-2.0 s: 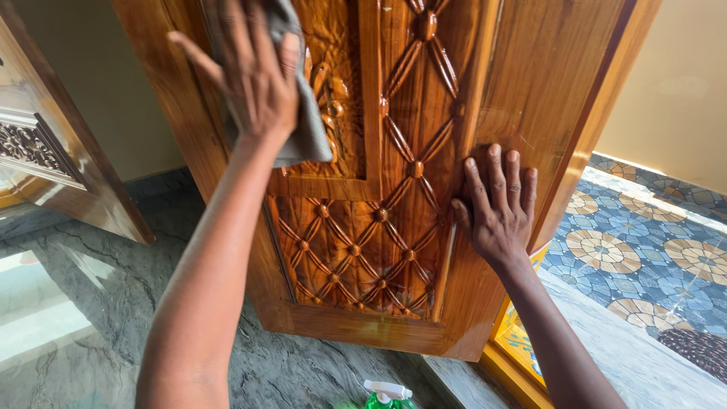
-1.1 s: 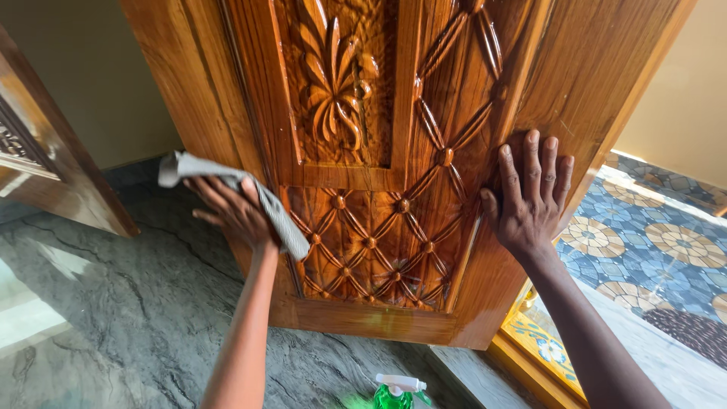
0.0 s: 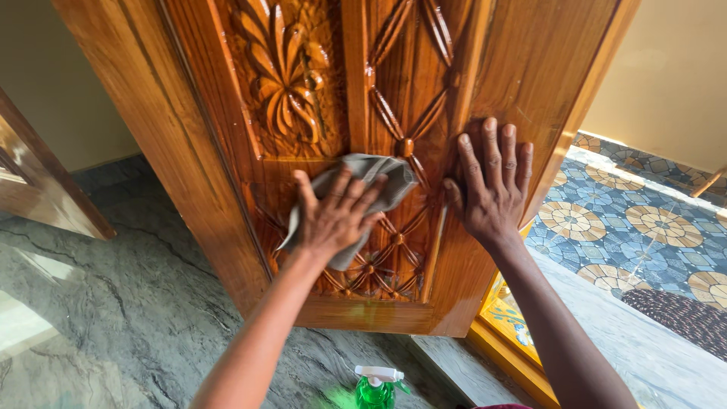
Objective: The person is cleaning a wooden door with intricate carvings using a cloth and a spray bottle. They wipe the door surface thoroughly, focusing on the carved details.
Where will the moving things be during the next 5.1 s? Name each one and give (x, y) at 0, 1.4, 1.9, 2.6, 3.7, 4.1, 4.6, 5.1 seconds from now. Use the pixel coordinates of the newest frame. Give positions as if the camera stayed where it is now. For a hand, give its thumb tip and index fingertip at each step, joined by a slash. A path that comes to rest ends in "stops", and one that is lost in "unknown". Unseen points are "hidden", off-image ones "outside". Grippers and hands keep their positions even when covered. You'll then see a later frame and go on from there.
grey cleaning cloth: (350, 202) (248, 240) (301, 246) (286, 253) (280, 268) (276, 267) (280, 297) (344, 262)
left hand: (385, 221)/(379, 179) (260, 230)/(226, 215) (339, 251)/(323, 226) (317, 245)/(286, 222) (296, 262)/(264, 255) (287, 261)/(259, 253) (245, 289)/(242, 300) (381, 272)/(358, 245)
right hand: (445, 178)/(464, 136) (448, 187)/(478, 144) (407, 248)/(425, 217) (409, 245)/(412, 224) (409, 256)/(413, 239) (410, 256)/(415, 238) stops

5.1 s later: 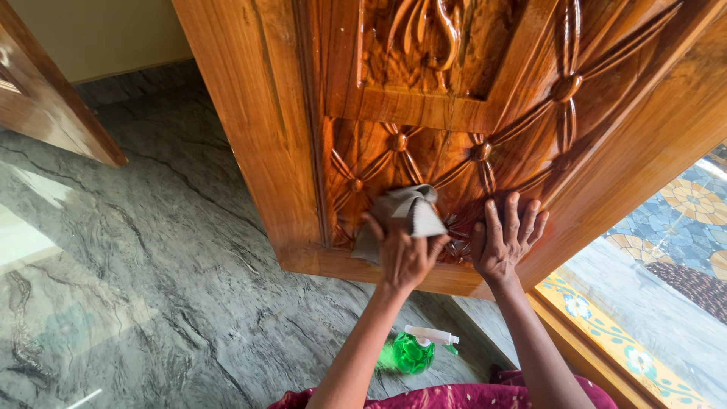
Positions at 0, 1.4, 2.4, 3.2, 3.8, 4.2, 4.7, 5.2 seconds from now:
grey cleaning cloth: (401, 220) (428, 216) (310, 213) (346, 229) (318, 270) (320, 265) (320, 207) (377, 181)
left hand: (443, 236)/(420, 203) (487, 246)/(488, 205) (324, 211)/(281, 195) (385, 238)/(362, 211) (280, 269)/(289, 259) (282, 268)/(291, 263) (333, 203)/(286, 190) (394, 211)/(378, 166)
right hand: (481, 221)/(489, 202) (481, 221)/(492, 202) (482, 220)/(490, 199) (477, 221)/(484, 202) (480, 219)/(489, 200) (481, 219)/(490, 200) (480, 221)/(488, 202) (410, 243)/(411, 219)

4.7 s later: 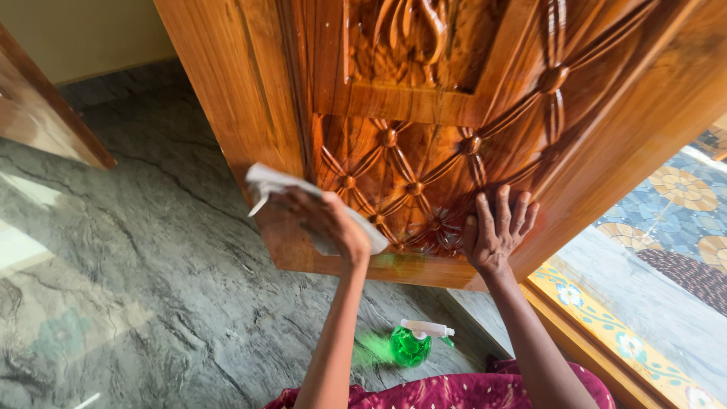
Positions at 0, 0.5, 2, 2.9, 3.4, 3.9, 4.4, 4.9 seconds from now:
grey cleaning cloth: (315, 207) (370, 179) (479, 167) (294, 161) (524, 185) (491, 219) (396, 252) (412, 261)
left hand: (328, 202)/(280, 191) (387, 207)/(370, 164) (357, 235)/(286, 193) (359, 238)/(284, 195) (351, 239)/(277, 197) (366, 230)/(319, 194) (387, 238)/(388, 228) (391, 234)/(383, 219)
right hand: (473, 214)/(480, 195) (405, 238)/(405, 215) (487, 184)/(473, 167) (311, 186)/(271, 153) (518, 212)/(510, 181) (486, 217)/(488, 199) (421, 243)/(413, 216) (422, 233)/(410, 237)

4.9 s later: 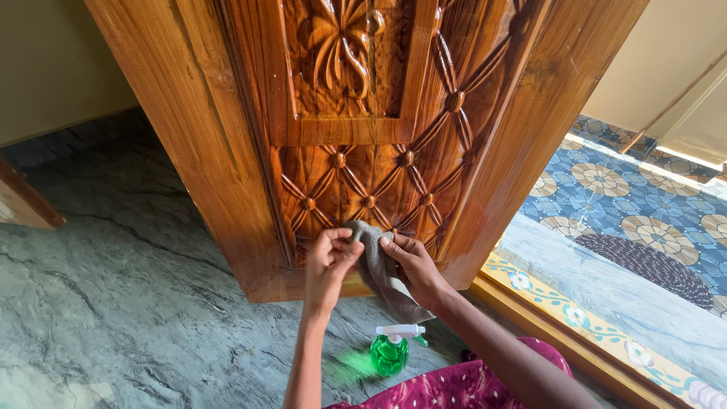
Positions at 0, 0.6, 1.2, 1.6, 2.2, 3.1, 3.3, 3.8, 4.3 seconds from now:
grey cleaning cloth: (381, 267) (370, 279) (361, 277) (358, 265) (337, 213) (516, 145) (523, 152) (369, 176) (313, 219)
left hand: (358, 245)/(349, 232) (358, 254)/(350, 251) (358, 254)/(344, 251) (336, 247)/(323, 246) (308, 241)/(264, 219) (325, 254)/(265, 216) (324, 254)/(263, 214) (329, 253)/(267, 215) (324, 252)/(270, 218)
right hand: (386, 240)/(376, 245) (381, 240)/(376, 253) (380, 244)/(376, 247) (390, 239)/(393, 242) (323, 235)/(296, 218) (489, 168)/(512, 123) (490, 176)/(517, 131) (350, 203)/(341, 165) (316, 249)/(287, 226)

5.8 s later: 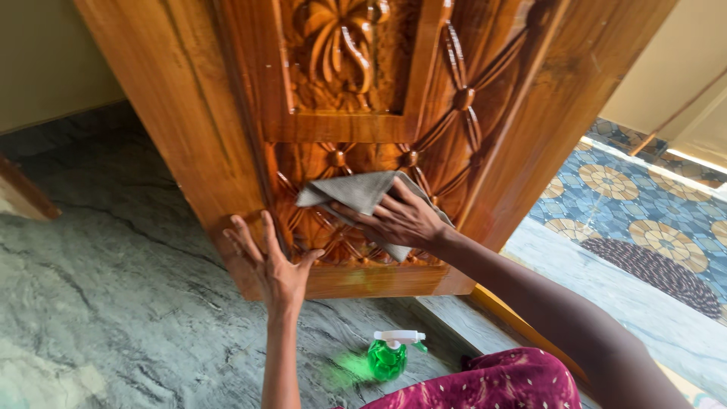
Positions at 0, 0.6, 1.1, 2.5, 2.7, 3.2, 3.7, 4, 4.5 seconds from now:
grey cleaning cloth: (370, 204) (321, 221) (456, 157) (315, 221) (345, 224) (502, 168) (437, 243) (405, 200) (298, 219)
left hand: (324, 251)/(261, 212) (322, 253)/(248, 217) (317, 254)/(253, 213) (318, 254)/(248, 217) (318, 253)/(248, 217) (313, 255)/(247, 217) (313, 255)/(247, 218) (318, 253)/(250, 217) (276, 246)/(237, 218)
right hand: (360, 230)/(337, 206) (316, 248)/(286, 227) (440, 189)/(442, 150) (311, 243)/(278, 227) (339, 249)/(311, 231) (480, 196)/(484, 155) (446, 255)/(430, 240) (395, 224)/(383, 193) (305, 245)/(278, 222)

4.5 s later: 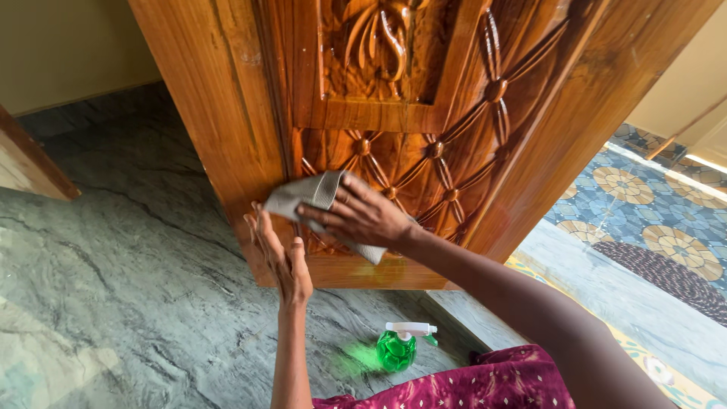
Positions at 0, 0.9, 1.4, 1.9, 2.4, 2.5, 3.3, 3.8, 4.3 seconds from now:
grey cleaning cloth: (320, 208) (500, 228) (423, 227) (323, 240) (409, 272) (435, 273) (576, 78) (387, 117) (396, 112)
left hand: (300, 234)/(261, 205) (312, 232)/(267, 205) (307, 234)/(268, 206) (291, 245)/(263, 207) (303, 238)/(267, 206) (303, 237)/(265, 205) (301, 234)/(263, 206) (360, 231)/(340, 193) (444, 115)/(423, 61)
right hand: (325, 234)/(301, 210) (509, 236)/(481, 239) (426, 245)/(404, 229) (337, 254)/(305, 244) (433, 285)/(408, 280) (460, 287)/(436, 280) (531, 104)/(560, 46) (365, 158)/(345, 107) (506, 97)/(524, 48)

